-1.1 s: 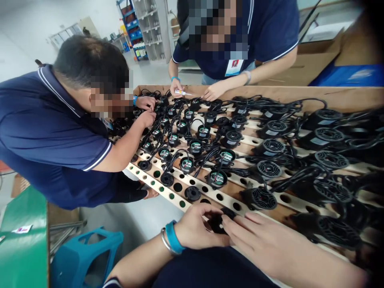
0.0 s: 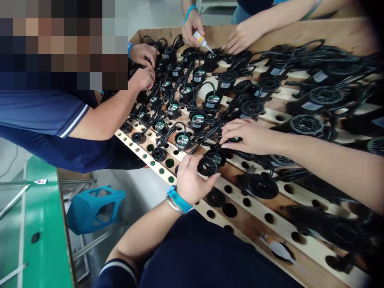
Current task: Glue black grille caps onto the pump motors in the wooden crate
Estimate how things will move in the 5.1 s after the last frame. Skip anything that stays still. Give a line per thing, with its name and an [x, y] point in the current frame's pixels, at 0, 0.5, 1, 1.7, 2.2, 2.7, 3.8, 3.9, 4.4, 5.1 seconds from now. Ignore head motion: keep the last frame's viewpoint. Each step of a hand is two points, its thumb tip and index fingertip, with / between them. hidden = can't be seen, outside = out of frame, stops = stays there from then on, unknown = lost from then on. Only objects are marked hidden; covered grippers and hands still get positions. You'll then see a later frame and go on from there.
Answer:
black round grille cap: [209, 164] [217, 160] [218, 157] [218, 156] [218, 158] [208, 172] [219, 158] stops
left hand: [219, 174]/[206, 157] [228, 166]/[211, 151] [230, 161]/[212, 153] [230, 162]/[213, 154] [229, 163]/[214, 149] [219, 179]/[207, 162] [230, 162]/[215, 151] [229, 163]/[216, 152] [228, 162]/[215, 153] [230, 165]/[213, 153]

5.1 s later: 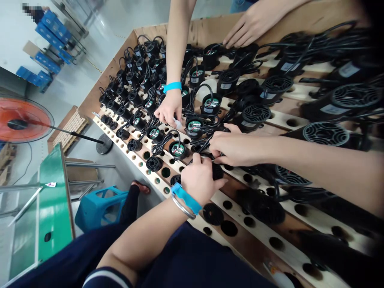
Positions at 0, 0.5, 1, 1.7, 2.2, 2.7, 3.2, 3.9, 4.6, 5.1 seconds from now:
black round grille cap: [215, 171] [215, 171] [205, 165] [208, 167] [209, 165] [206, 167] [206, 167] [210, 167] [210, 168] [215, 170]
left hand: [227, 180]/[209, 165] [224, 179]/[209, 168] [211, 174]/[211, 161] [208, 164]/[211, 164] [209, 163]/[211, 163] [210, 163]/[210, 164] [208, 163]/[209, 162] [198, 178]/[213, 163] [198, 181]/[214, 163] [203, 186]/[218, 163]
right hand: [217, 157]/[222, 162] [211, 171]/[229, 180] [206, 166]/[233, 181] [208, 164]/[233, 181] [203, 181]/[210, 169] [200, 184]/[208, 168] [203, 184]/[210, 167] [204, 184]/[211, 167] [208, 180]/[218, 163] [209, 190]/[221, 171]

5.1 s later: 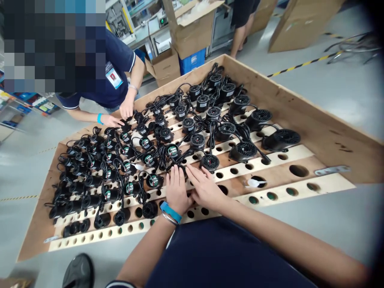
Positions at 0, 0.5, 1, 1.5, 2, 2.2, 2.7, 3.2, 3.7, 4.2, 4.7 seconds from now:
small white glue bottle: [253, 183] [253, 183] [254, 182] [250, 149] [205, 125] [199, 134] [188, 149] [186, 152] [185, 152] [184, 152] [195, 146]
left hand: [192, 190]/[181, 168] [193, 188]/[181, 168] [193, 188]/[181, 167] [194, 190]/[181, 169] [195, 201]/[184, 170] [199, 202]/[185, 171] [200, 202]/[186, 171] unknown
right hand: [194, 187]/[185, 170] [250, 190]/[266, 175] [245, 182]/[249, 177] [246, 161]/[237, 157] [200, 126]/[199, 126] [191, 136]/[192, 135] [183, 153]/[182, 146] [184, 156]/[180, 147] [184, 157]/[179, 149] [183, 156]/[178, 148] [186, 150]/[188, 146]

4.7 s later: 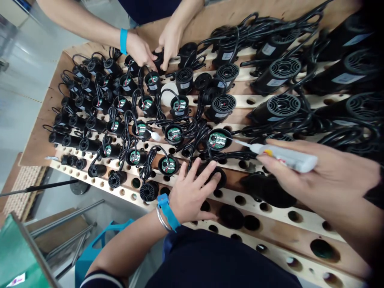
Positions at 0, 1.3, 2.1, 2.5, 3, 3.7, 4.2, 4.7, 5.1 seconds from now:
black round grille cap: [231, 216] [231, 216] [231, 216] [231, 216] [231, 216] [231, 216] [230, 215] [212, 222] [207, 163]
small white glue bottle: [285, 158] [281, 143] [254, 109] [256, 108] [285, 101] [321, 253] [314, 259] stops
right hand: [255, 153]/[259, 145] [258, 139]/[259, 138] [240, 107]/[250, 126] [243, 106]/[257, 127] [270, 97]/[277, 123] [304, 254]/[308, 239] [308, 274]/outside unknown

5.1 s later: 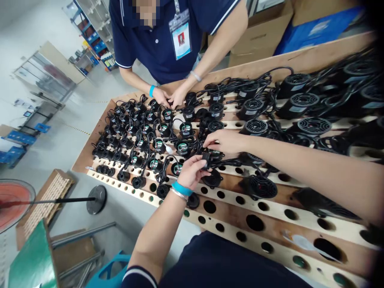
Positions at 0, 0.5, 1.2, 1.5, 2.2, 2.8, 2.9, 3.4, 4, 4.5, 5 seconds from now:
black round grille cap: [206, 160] [202, 172] [215, 175] [215, 174] [229, 170] [232, 167] [232, 167] [226, 171] [242, 184] [250, 234] [236, 230]
left hand: [206, 161]/[205, 159] [202, 177]/[201, 167] [218, 180]/[210, 168] [222, 181]/[211, 169] [243, 178]/[228, 165] [246, 176]/[230, 163] [245, 177]/[231, 163] [237, 180]/[221, 161] [246, 185]/[236, 175] [277, 241]/[271, 246] [246, 244]/[246, 240]
right hand: [209, 147]/[205, 150] [203, 140]/[195, 142] [203, 144]/[197, 139] [201, 144]/[200, 143] unknown

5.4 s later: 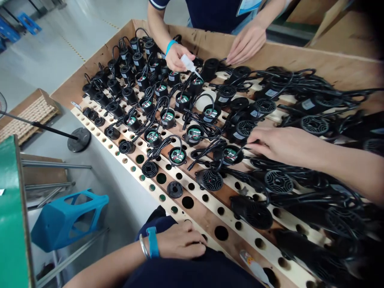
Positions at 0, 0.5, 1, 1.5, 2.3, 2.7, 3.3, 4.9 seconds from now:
black round grille cap: [199, 230] [189, 222] [249, 198] [239, 156] [236, 154] stops
left hand: [205, 253]/[208, 248] [201, 231]/[202, 214] [274, 219]/[253, 182] [243, 166]/[242, 147] [239, 161]/[232, 146] [240, 162]/[232, 146] [239, 162]/[233, 149] [233, 155]/[230, 151]
right hand: [248, 145]/[252, 146] [245, 145]/[249, 145] [244, 145]/[247, 144] [245, 142]/[247, 144] [248, 142]/[248, 146] [248, 143]/[251, 146] [249, 143]/[251, 147] [248, 165]/[238, 163]

